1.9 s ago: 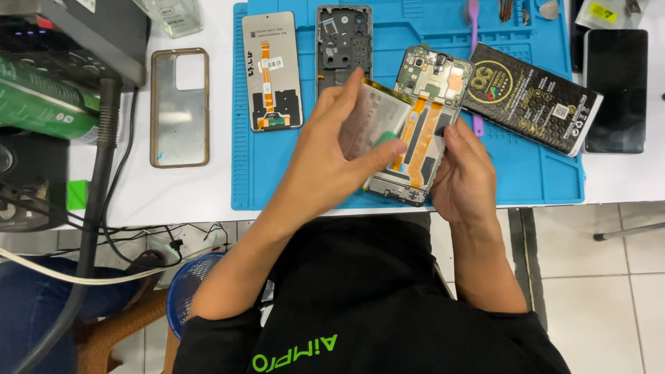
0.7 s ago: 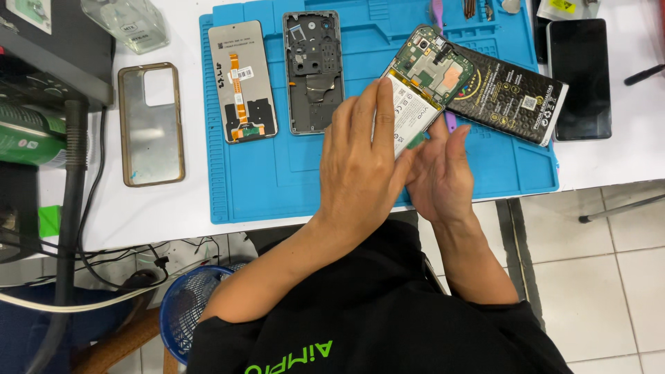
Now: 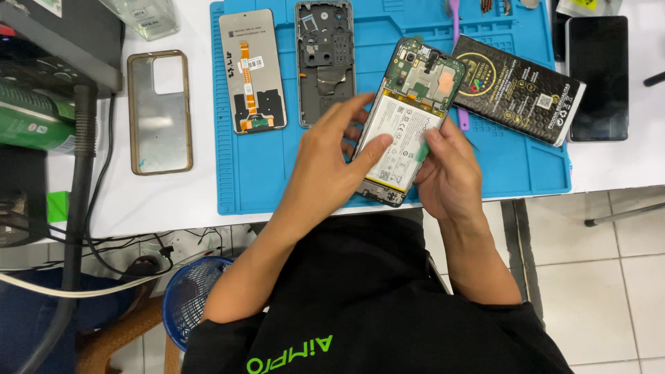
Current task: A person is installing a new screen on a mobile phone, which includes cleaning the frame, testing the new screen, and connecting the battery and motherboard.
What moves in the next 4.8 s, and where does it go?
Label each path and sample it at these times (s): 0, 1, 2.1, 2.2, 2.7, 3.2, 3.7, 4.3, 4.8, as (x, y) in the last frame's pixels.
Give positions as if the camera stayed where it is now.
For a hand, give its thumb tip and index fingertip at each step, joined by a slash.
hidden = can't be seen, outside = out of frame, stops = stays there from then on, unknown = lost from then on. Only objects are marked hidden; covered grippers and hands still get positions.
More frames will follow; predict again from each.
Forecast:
opened smartphone with new screen: (409, 123) (402, 134) (407, 160) (401, 154) (399, 157) (405, 161) (404, 165) (408, 171) (407, 174)
silver phone battery: (398, 143) (390, 158) (391, 186) (386, 184) (386, 186) (391, 189) (391, 192) stops
left hand: (391, 138)/(367, 84) (392, 152)/(388, 141) (395, 183)/(383, 178) (391, 179)/(380, 174) (389, 178)/(377, 176) (389, 187)/(378, 180) (388, 191)/(376, 182) (390, 195)/(379, 186) (391, 197)/(379, 184)
right hand: (431, 137)/(418, 112) (402, 156)/(407, 128) (427, 178)/(429, 166) (431, 169)/(434, 138) (435, 163)/(448, 150) (460, 167)/(489, 142) (445, 172)/(446, 146) (446, 173)/(444, 162) (444, 172)/(445, 162)

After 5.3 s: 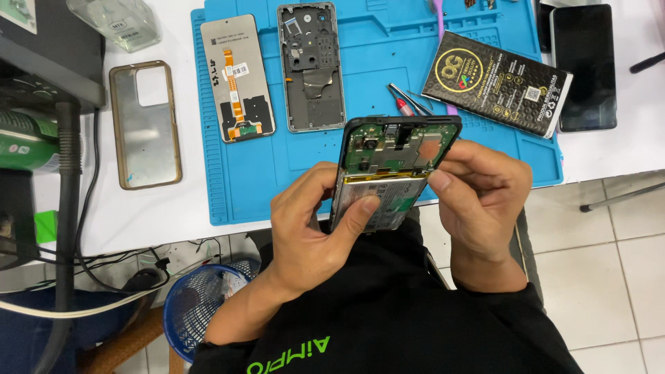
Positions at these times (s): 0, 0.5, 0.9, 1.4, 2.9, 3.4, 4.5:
opened smartphone with new screen: (393, 173) (396, 176) (392, 172) (362, 153) (342, 148) (350, 147) (354, 143)
silver phone battery: (379, 203) (382, 204) (379, 201) (361, 181) (338, 175) hidden hidden
left hand: (376, 203)/(364, 191) (380, 205)/(368, 195) (377, 201)/(363, 191) (355, 177)/(348, 162) (315, 169)/(354, 129) (350, 188)/(345, 123) (373, 209)/(327, 125)
right hand: (433, 179)/(428, 153) (430, 177)/(431, 160) (428, 171)/(424, 153) (391, 180)/(388, 163) (363, 169)/(351, 131) (365, 173)/(362, 134) (375, 195)/(381, 155)

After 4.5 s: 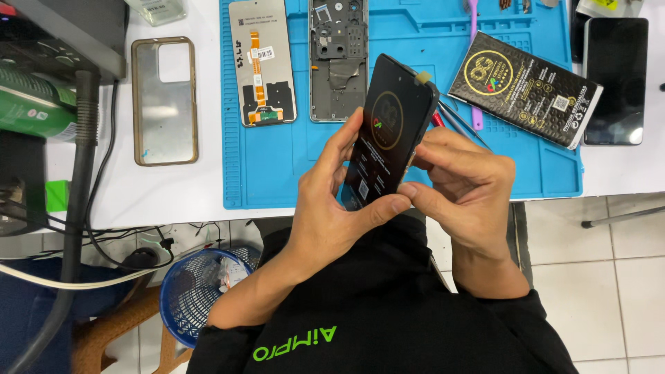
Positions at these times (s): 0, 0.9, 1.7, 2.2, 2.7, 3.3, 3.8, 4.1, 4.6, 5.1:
opened smartphone with new screen: (389, 137) (390, 141) (389, 140) (390, 139) (389, 123) (398, 131) (390, 125) (382, 130) stops
left hand: (405, 205)/(362, 117) (409, 201)/(365, 119) (408, 199)/(363, 120) (408, 199)/(363, 119) (406, 180)/(342, 107) (377, 167)/(375, 149) (373, 158)/(368, 147) (369, 159)/(368, 148) stops
right hand: (403, 192)/(415, 152) (410, 188)/(425, 149) (408, 187)/(422, 148) (409, 189)/(421, 150) (398, 161)/(406, 124) (415, 150)/(419, 128) (399, 148)/(393, 133) (394, 149)/(388, 138) stops

